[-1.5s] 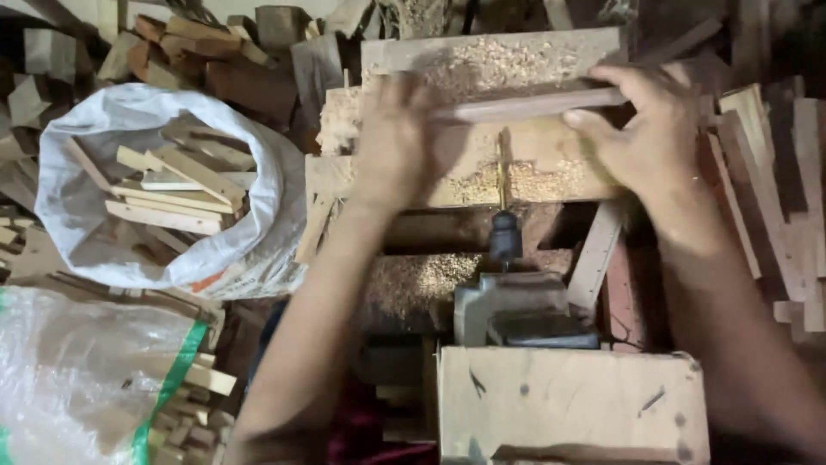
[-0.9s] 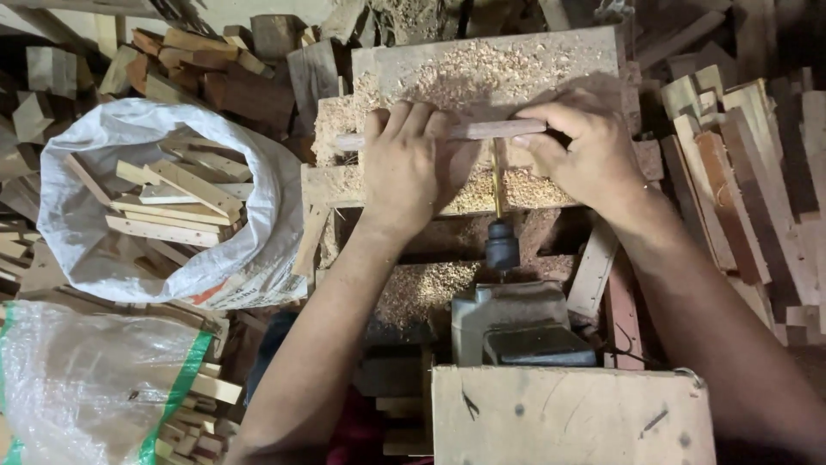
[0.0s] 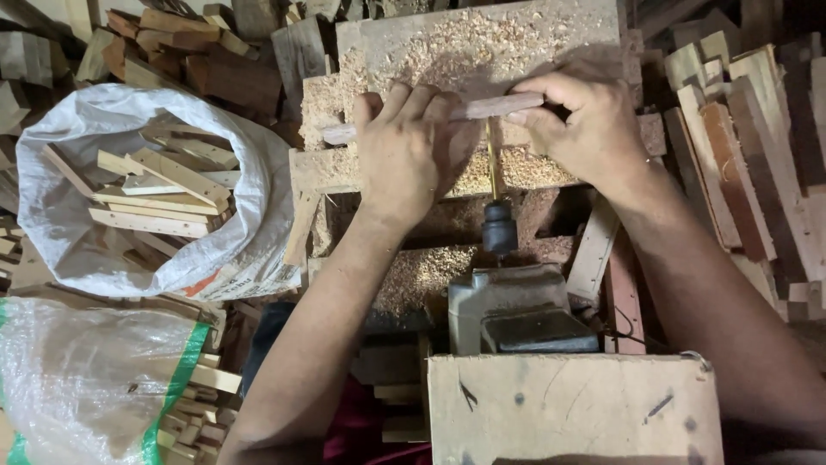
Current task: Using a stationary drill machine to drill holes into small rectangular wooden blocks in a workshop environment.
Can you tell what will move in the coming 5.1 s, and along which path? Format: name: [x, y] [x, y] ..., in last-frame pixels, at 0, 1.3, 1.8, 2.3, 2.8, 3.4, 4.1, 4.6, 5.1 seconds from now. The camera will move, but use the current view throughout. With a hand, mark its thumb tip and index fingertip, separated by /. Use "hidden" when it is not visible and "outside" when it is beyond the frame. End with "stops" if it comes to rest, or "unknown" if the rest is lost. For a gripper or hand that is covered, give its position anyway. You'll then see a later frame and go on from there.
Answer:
grayish-mauve wooden block: [432, 116] [430, 125] [453, 91] [169, 169] [164, 194] stops
pale wooden block: hidden hidden hidden hidden hidden outside [524, 106] [546, 110] [545, 110]
left hand: [484, 125]/[460, 104] [457, 173]/[451, 109] [463, 119]/[443, 80] [167, 147]/[154, 158] [424, 141]/[415, 109] [427, 137]/[426, 107] [460, 141]/[458, 95] [472, 133]/[475, 113] [483, 132]/[478, 118]
right hand: [523, 111]/[519, 90] [521, 122]/[520, 96] [534, 89]/[549, 56] [591, 58]/[596, 87] [712, 81]/[717, 63] outside/[815, 216] [566, 113]/[555, 108] [530, 119]/[565, 97] [535, 112]/[568, 98]

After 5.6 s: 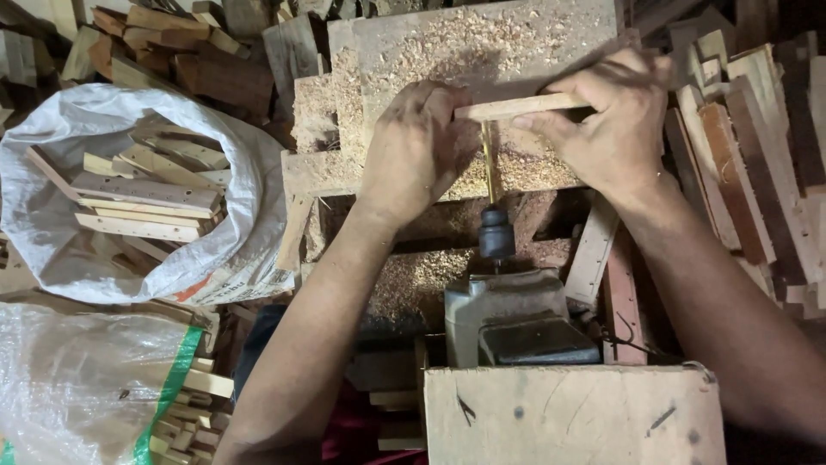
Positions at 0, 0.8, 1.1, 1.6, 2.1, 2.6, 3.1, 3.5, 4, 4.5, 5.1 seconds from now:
pale wooden block: [536, 103] [472, 98] [427, 109] [414, 117] [414, 120] [414, 126] [363, 91] [137, 193] hidden hidden hidden
thin brown wooden block: hidden hidden hidden hidden hidden hidden hidden hidden hidden outside [814, 95]
left hand: [438, 156]/[454, 107] [417, 125]/[426, 100] [452, 133]/[450, 98] [473, 130]/[449, 105] [465, 129]/[451, 100] [451, 147]/[453, 106] [363, 101]/[373, 51] [138, 156]/[84, 188] [400, 138]/[389, 97] [411, 132]/[407, 101] [401, 136]/[404, 101]
right hand: [518, 116]/[556, 87] [552, 109]/[555, 78] [520, 109]/[517, 84] [512, 116]/[508, 94] [510, 110]/[505, 94] [513, 116]/[509, 99] [529, 91]/[531, 53] [558, 79]/[557, 50] [578, 110]/[594, 77] outside outside

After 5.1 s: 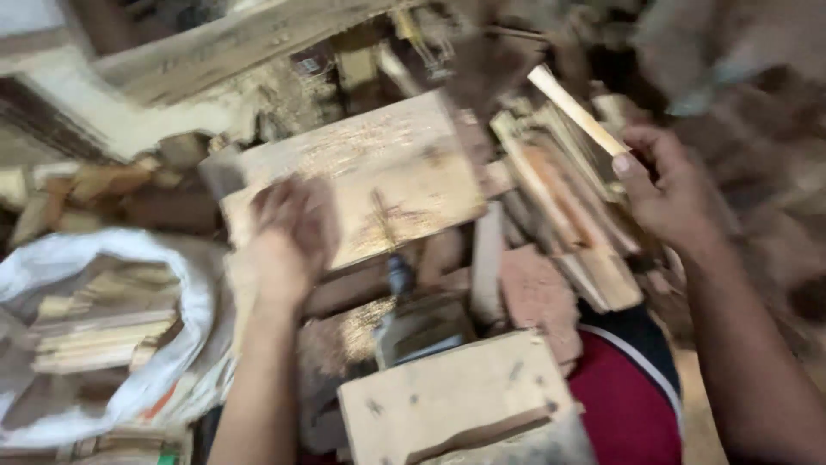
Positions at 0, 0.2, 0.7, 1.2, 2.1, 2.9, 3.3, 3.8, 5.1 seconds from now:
thin brown wooden block: [587, 123] [452, 131] [395, 169] [403, 170] [403, 173] [357, 174] [326, 194] [329, 198] [336, 197]
left hand: [311, 215]/[308, 189] [312, 204]/[301, 169] [369, 205]/[361, 173] [358, 214]/[352, 186] [356, 216]/[352, 188] [288, 218]/[290, 182] [352, 201]/[340, 184] [353, 196]/[340, 184] [361, 196]/[344, 192]
right hand: [621, 160]/[626, 137] [494, 160]/[485, 124] [405, 186]/[411, 146] [407, 178]/[421, 153] [406, 181]/[420, 156] [431, 156]/[422, 144] [397, 180]/[388, 164] [407, 177]/[395, 164] [407, 179]/[391, 166]

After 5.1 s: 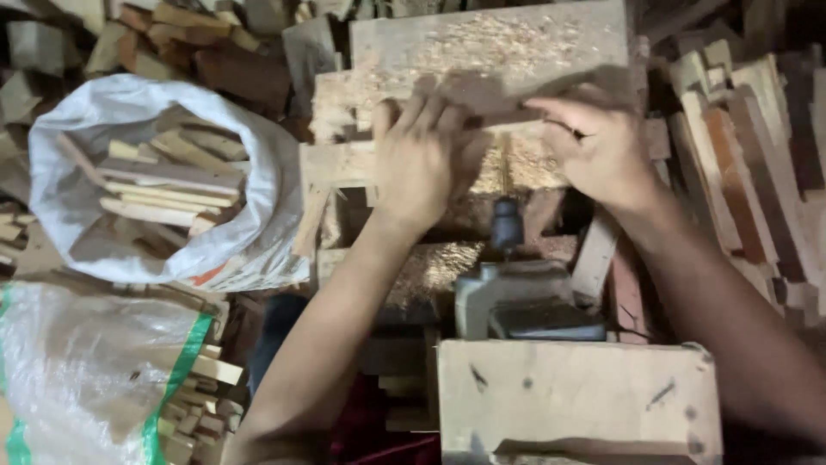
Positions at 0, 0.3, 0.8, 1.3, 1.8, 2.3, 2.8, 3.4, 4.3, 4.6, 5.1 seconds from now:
thin brown wooden block: [458, 123] [290, 77] [199, 200] [167, 215] stops
long yellowish wooden block: hidden hidden hidden hidden outside outside outside [539, 115] stops
left hand: [491, 130]/[472, 119] [285, 71]/[274, 67] [204, 190]/[202, 196] [458, 142]/[458, 109] [448, 138]/[457, 122] [453, 142]/[461, 126] [476, 147]/[471, 116] [475, 132]/[477, 110] [484, 123]/[483, 116] [482, 130]/[483, 118] [470, 148]/[480, 115]
right hand: [544, 123]/[530, 102] [556, 101]/[567, 62] [569, 101]/[561, 81] [619, 109]/[635, 64] outside [800, 222]/[821, 223] outside [554, 125]/[588, 96] [567, 120]/[588, 102] [559, 120]/[593, 100] [556, 126]/[595, 98]

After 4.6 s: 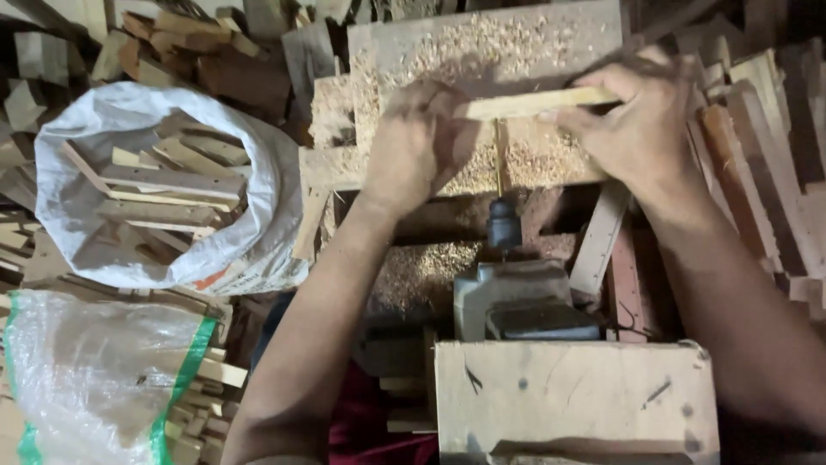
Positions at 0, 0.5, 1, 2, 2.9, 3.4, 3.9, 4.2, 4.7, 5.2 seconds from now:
long yellowish wooden block: [529, 103] [531, 106] [530, 106] [530, 109] [524, 112] [526, 130] [471, 98] [444, 108] [439, 113] [439, 116]
left hand: [467, 119]/[468, 106] [457, 138]/[466, 105] [462, 149]/[456, 116] [455, 175]/[452, 127] [455, 181]/[448, 122] [449, 204]/[442, 153] [456, 137]/[457, 95] [470, 130]/[454, 103] [462, 120]/[445, 109] [486, 124]/[447, 112]
right hand: [546, 107]/[579, 86] [543, 114]/[581, 84] [552, 117]/[572, 90] [556, 117]/[578, 96] [560, 116]/[573, 99] [567, 135]/[574, 119] [543, 109]/[547, 80] [535, 114]/[537, 91] stops

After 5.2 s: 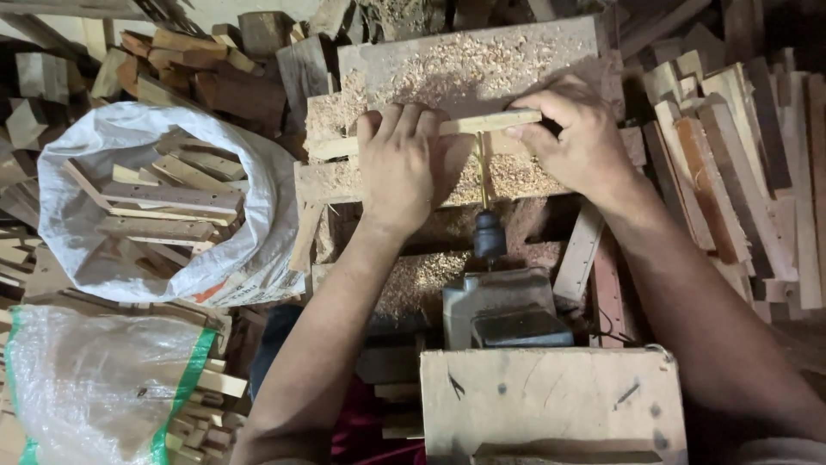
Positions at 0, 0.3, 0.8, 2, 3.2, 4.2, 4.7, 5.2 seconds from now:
long yellowish wooden block: [426, 133] [428, 134] [426, 138] [157, 128] [187, 183] stops
tan wooden block with dark side: hidden hidden hidden hidden [795, 189] [745, 92] [527, 115] [533, 120]
left hand: [472, 139]/[435, 128] [456, 150]/[441, 126] [453, 154]/[438, 130] [184, 143]/[192, 156] [407, 148]/[406, 130] [424, 136]/[424, 110] [449, 131]/[452, 110] [474, 136]/[475, 116]
right hand: [516, 129]/[516, 108] [513, 131]/[519, 113] [519, 132]/[520, 116] [536, 99]/[542, 65] [792, 203]/[790, 206] [781, 161]/[786, 113] [552, 137]/[566, 101] [524, 128]/[558, 101]

